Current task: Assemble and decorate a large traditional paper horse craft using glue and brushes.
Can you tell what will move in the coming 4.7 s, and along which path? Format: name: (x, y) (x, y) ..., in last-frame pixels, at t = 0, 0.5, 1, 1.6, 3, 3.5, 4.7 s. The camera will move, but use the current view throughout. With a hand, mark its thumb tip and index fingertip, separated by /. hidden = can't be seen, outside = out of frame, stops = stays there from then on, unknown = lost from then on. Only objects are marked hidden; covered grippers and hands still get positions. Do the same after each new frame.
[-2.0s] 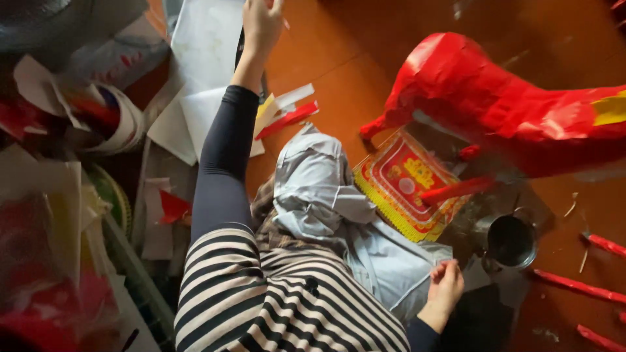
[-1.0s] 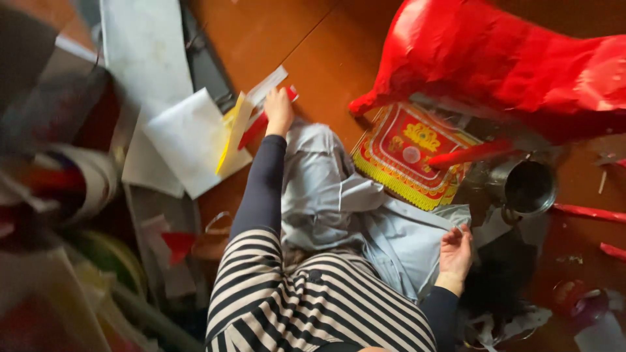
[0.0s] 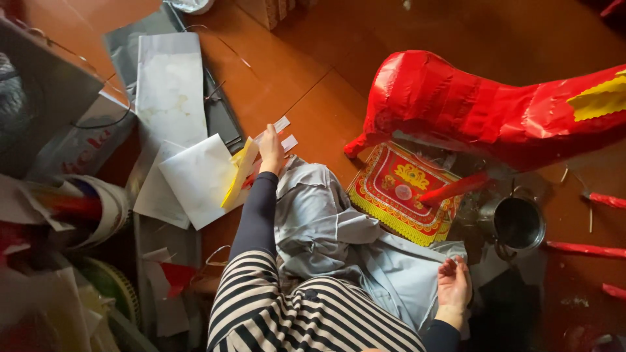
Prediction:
red paper strip: (251, 180) (255, 130) (408, 231) (408, 253) (397, 246) (401, 222) (416, 192)
glue brush: hidden (526, 196) (526, 196) (526, 196) (526, 196) (507, 221) (567, 232)
left hand: (277, 133)/(275, 129) (230, 69)/(229, 56) (369, 200)/(385, 179) (400, 226)/(405, 222) (376, 202)/(378, 202) (381, 169)/(386, 166) (384, 174)/(392, 160)
right hand: (463, 263)/(458, 255) (463, 255)/(459, 246) (424, 245)/(420, 228) (402, 224)/(402, 224) (476, 234)/(466, 234) (482, 246)/(474, 242) (509, 258)/(515, 249)

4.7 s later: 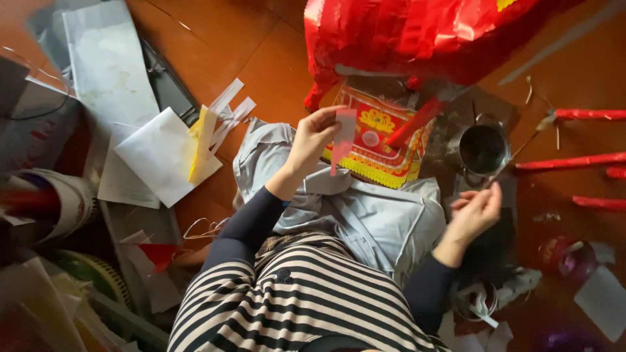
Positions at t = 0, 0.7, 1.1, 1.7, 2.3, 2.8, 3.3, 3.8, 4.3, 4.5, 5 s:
large red paper horse: (421, 29) (421, 29) (467, 15) (517, 72) (538, 77) (528, 73) (531, 77) (558, 92) (563, 112) (569, 115) (570, 120)
red paper strip: (342, 139) (297, 141) (287, 154) (354, 82) hidden hidden hidden hidden hidden hidden hidden
glue brush: (521, 150) (501, 90) (501, 90) hidden hidden hidden hidden hidden hidden hidden hidden
left hand: (340, 125)/(346, 109) (285, 126)/(289, 112) (265, 143)/(268, 130) (349, 77)/(354, 68) (447, 99)/(465, 70) (461, 128)/(481, 81) (416, 85)/(422, 47) (392, 113)/(396, 105) (481, 143)/(517, 114) (503, 153)/(544, 116) (507, 156)/(550, 119)
right hand: (479, 186)/(484, 176) (343, 123)/(349, 106) (328, 88)/(330, 92) (362, 139)/(357, 131) (383, 147)/(375, 140) (388, 150)/(380, 140) (407, 151)/(402, 138) (435, 164)/(431, 150) (431, 176)/(423, 167) (428, 176)/(422, 166) (425, 176)/(417, 168)

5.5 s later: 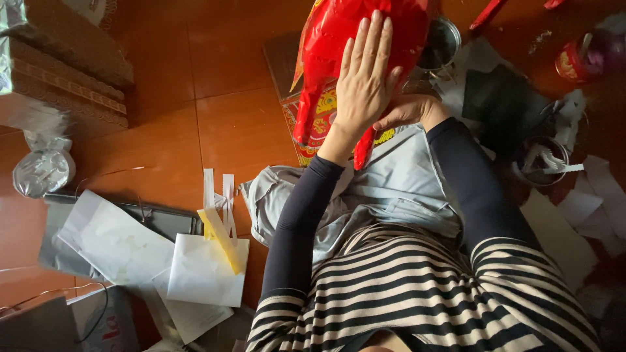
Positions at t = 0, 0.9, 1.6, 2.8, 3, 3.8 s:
large red paper horse: (367, 29) (366, 44) (323, 45) (286, 66) (276, 78) (234, 40)
left hand: (399, 65)/(386, 21) (304, 94)/(285, 78) (332, 162)/(314, 149) (269, 145)/(262, 138) (268, 145)/(258, 141) (305, 176)/(303, 172)
right hand: (375, 127)/(367, 126) (375, 132)/(365, 131) (354, 135)/(349, 130) (346, 88)/(354, 66) (343, 89)/(347, 70) (475, 123)/(481, 131)

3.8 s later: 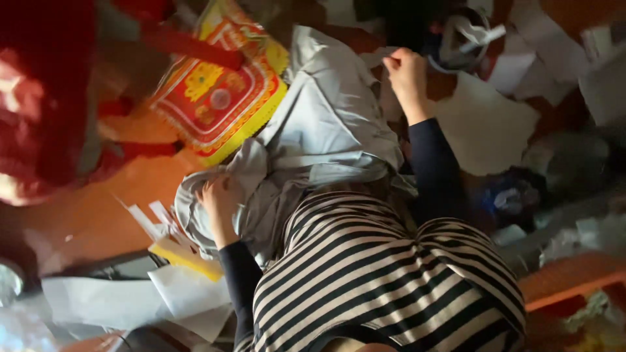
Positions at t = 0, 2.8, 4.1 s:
left hand: (232, 178)/(229, 173) (244, 195)/(237, 187) (237, 137)/(232, 128)
right hand: (384, 55)/(392, 64) (347, 71)/(351, 59) (256, 137)/(251, 132)

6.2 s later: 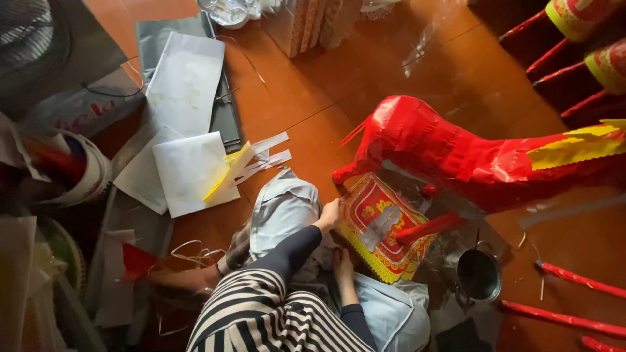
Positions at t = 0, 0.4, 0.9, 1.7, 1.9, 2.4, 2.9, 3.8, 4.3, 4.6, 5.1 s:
red and yellow paper saddle panel: (381, 227) (384, 231) (386, 235) (389, 230) (391, 231) (390, 230) (389, 235) (359, 220) (352, 221) (367, 215) (382, 216)
left hand: (346, 206)/(344, 201) (358, 217)/(355, 216) (359, 219)/(357, 224) (352, 222)/(349, 218) (356, 224)/(353, 221) (359, 213)/(357, 204) (360, 220)/(360, 209) (348, 168)/(362, 185) (364, 196)/(373, 194) (377, 200)/(382, 197) (359, 161)/(366, 163)
right hand: (336, 249)/(339, 246) (352, 239)/(359, 227) (359, 234)/(359, 229) (354, 232)/(361, 224) (358, 229)/(360, 224) (366, 231)/(369, 234) (367, 235)/(370, 233) (326, 245)/(324, 235) (366, 226)/(372, 212) (401, 232)/(407, 216) (443, 252)/(446, 247)

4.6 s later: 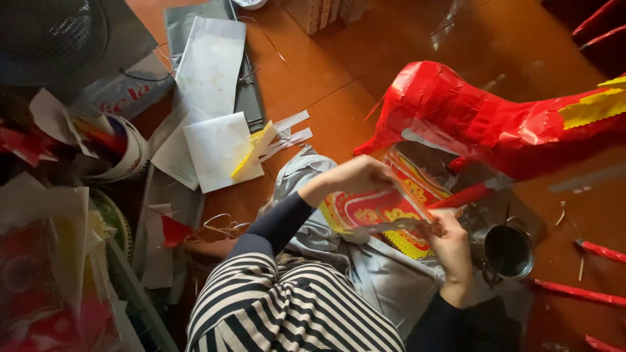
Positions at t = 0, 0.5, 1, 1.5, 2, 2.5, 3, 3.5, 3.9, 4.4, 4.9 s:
glue brush: (508, 215) hidden hidden hidden hidden hidden hidden hidden (522, 254) (504, 256) (502, 208)
red and yellow paper saddle panel: (377, 208) (393, 210) (405, 202) (426, 175) (435, 167) (434, 165) (434, 166) (402, 199) (374, 223) (369, 209) (363, 206)
silver paper cutout: hidden (393, 210) (400, 199) (426, 175) (434, 167) (432, 164) (429, 165) hidden hidden hidden hidden
left hand: (388, 193)/(393, 190) (369, 154)/(377, 156) (362, 137)/(365, 141) (380, 119)/(377, 120) (381, 114)/(379, 112) (390, 111)/(386, 95) (466, 137)/(471, 103) (377, 201)/(383, 199) (343, 222)/(352, 222) (342, 212)/(350, 210) (339, 213)/(341, 212)
right hand: (414, 226)/(421, 209) (460, 245)/(464, 240) (479, 229)/(479, 229) (506, 203)/(503, 206) (511, 191)/(507, 200) (508, 190)/(507, 201) (505, 196)/(501, 204) (451, 239)/(451, 234) (485, 291)/(492, 287) (461, 286)/(460, 285) (457, 248)/(458, 248)

